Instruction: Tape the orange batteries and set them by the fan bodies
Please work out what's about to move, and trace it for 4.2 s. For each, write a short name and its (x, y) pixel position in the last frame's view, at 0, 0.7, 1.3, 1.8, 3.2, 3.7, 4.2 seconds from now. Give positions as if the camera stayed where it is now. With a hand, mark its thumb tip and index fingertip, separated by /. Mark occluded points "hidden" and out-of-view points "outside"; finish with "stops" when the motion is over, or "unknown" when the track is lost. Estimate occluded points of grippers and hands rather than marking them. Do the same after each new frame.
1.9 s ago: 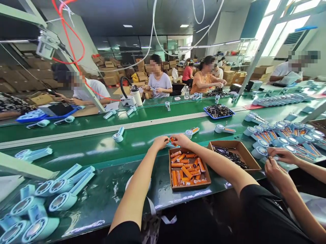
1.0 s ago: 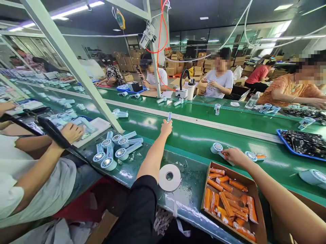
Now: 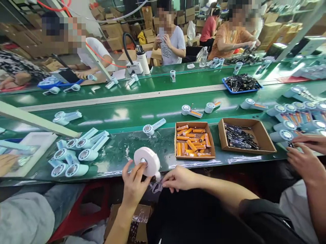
white tape roll: (146, 161) (146, 167) (162, 165) (166, 165) (140, 159) (141, 154) (141, 154)
light blue fan body: (152, 127) (152, 127) (152, 127) (152, 127) (152, 127) (162, 122) (177, 117)
orange battery: hidden hidden hidden (185, 164) hidden hidden (190, 111)
left hand: (148, 170)/(147, 164) (151, 170)/(146, 164) (161, 179)/(166, 167) (160, 174)/(170, 166) (151, 163)/(145, 153) (163, 127)/(162, 121) (175, 119)/(176, 119)
right hand: (163, 189)/(163, 187) (183, 167)/(178, 164) (203, 137)/(199, 125) (182, 162)/(178, 155) unknown

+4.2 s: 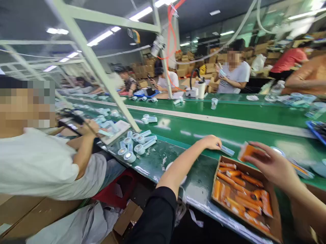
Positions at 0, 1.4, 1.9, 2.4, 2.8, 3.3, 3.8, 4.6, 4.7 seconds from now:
white tape roll: (176, 173) (176, 173) (174, 175) (171, 177) (164, 168) (196, 186) (206, 195) (216, 191) (219, 193)
light blue fan body: (223, 148) (231, 145) (245, 152) stops
orange battery: (247, 152) hidden (260, 160) stops
orange battery: hidden hidden hidden hidden hidden hidden (236, 196) (244, 197) (251, 202)
left hand: (218, 150)/(218, 149) (228, 140)/(226, 142) (220, 143)/(223, 141) (163, 185)/(168, 178) (166, 180)/(166, 174) (189, 193)/(194, 189) (191, 200)/(204, 199) (204, 200)/(216, 194) (211, 209)/(218, 198)

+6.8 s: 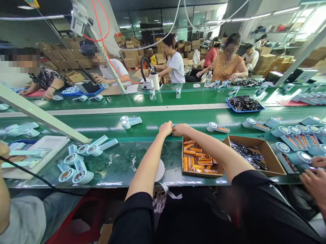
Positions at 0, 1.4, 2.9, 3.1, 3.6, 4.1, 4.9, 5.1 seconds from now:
white tape roll: (159, 170) (158, 162) (177, 173) (179, 175) (187, 193) (156, 161) stops
light blue fan body: (172, 130) (193, 126) stops
light blue fan body: (130, 123) (130, 123) (130, 123) (130, 123) (130, 123) (130, 123) (153, 123) (156, 123)
light blue fan body: (125, 119) (125, 119) (125, 119) (125, 119) (125, 119) (125, 119) (143, 120) (146, 121)
orange battery: (174, 130) (198, 124) stops
orange battery: hidden hidden (199, 167) (199, 171) (218, 147) (236, 176) (236, 195) (236, 200)
left hand: (174, 127)/(171, 126) (154, 175)/(160, 165) (170, 181)/(179, 175) (172, 183)/(182, 179) (183, 195)/(186, 186) (190, 135)/(191, 131) unknown
right hand: (172, 136)/(173, 133) (187, 155)/(186, 155) (197, 167)/(189, 153) (197, 173)/(187, 162) (217, 146)/(220, 138) (233, 179)/(228, 167) unknown

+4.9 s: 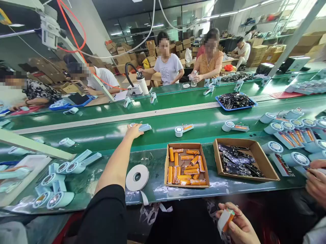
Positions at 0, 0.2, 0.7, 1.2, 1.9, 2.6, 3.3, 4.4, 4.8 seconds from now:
white tape roll: (137, 178) (137, 178) (137, 178) (137, 178) (137, 178) (137, 176) (108, 199) (158, 192) (159, 191)
light blue fan body: (138, 132) (139, 132) (131, 149) (163, 131) (166, 131) (180, 136) stops
light blue fan body: (130, 129) (131, 129) (106, 164) stops
orange battery: (220, 215) (221, 219) (201, 220) (201, 176) (169, 130) (184, 139) stops
orange battery: hidden hidden hidden hidden hidden hidden hidden (181, 181) (176, 188)

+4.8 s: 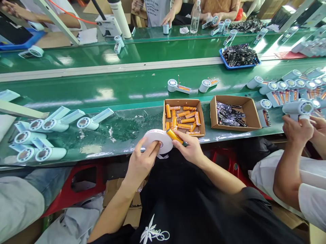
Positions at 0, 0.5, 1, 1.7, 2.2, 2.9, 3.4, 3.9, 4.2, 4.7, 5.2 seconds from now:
white tape roll: (157, 142) (163, 144) (139, 141) stops
light blue fan body: (93, 121) (93, 121) (93, 121) (159, 100) (168, 93) (163, 96) (168, 90) (167, 88) (172, 90) (174, 90) (177, 90)
pair of light blue fan bodies: (52, 123) (52, 123) (52, 123) (52, 123) (52, 123) (52, 123) (48, 120) (101, 121) (104, 121) (91, 123) (91, 123)
orange battery: (175, 137) (187, 130) (220, 111) (169, 86) (174, 95) hidden hidden hidden hidden (183, 94) hidden
left hand: (153, 152)/(162, 143) (168, 153)/(169, 143) (125, 138)/(124, 130) (157, 98)/(158, 98) (162, 91)/(164, 91) (86, 112)/(82, 107) (64, 127)/(43, 116) (94, 129)/(98, 119) (108, 132)/(106, 116) (42, 141)/(21, 143) (55, 147)/(35, 157)
right hand: (174, 141)/(172, 131) (177, 134)/(180, 126) (218, 111)/(227, 99) (165, 85)/(166, 76) (168, 99)/(167, 95) (166, 101)/(167, 102) (169, 97)/(170, 96) (170, 96)/(171, 94) (172, 96)/(174, 94) (175, 96)/(177, 94) (178, 96)/(180, 95)

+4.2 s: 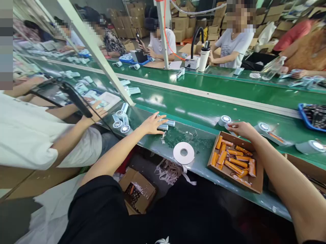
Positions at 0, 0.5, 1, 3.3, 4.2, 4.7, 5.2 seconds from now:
white tape roll: (184, 153) (184, 153) (184, 153) (184, 153) (184, 153) (194, 154) (205, 160)
light blue fan body: (226, 122) (228, 123) (231, 124) (245, 126) (255, 129) stops
light blue fan body: (125, 128) (125, 129) (127, 132) (156, 129) stops
light blue fan body: (122, 113) (122, 113) (122, 113) (122, 112) (157, 143) stops
orange battery: hidden (236, 129) hidden (252, 132) (262, 136) stops
left hand: (162, 133)/(167, 121) (127, 120)/(118, 116) (131, 127)/(118, 127) (131, 116)/(124, 112) (164, 156)/(172, 150) (189, 164)/(203, 162) (197, 163)/(210, 164)
right hand: (226, 128)/(227, 127) (229, 129)/(230, 127) (231, 130)/(232, 129) (249, 134)/(249, 130) (210, 190)/(203, 187) (202, 207)/(200, 209) (240, 165)/(239, 157)

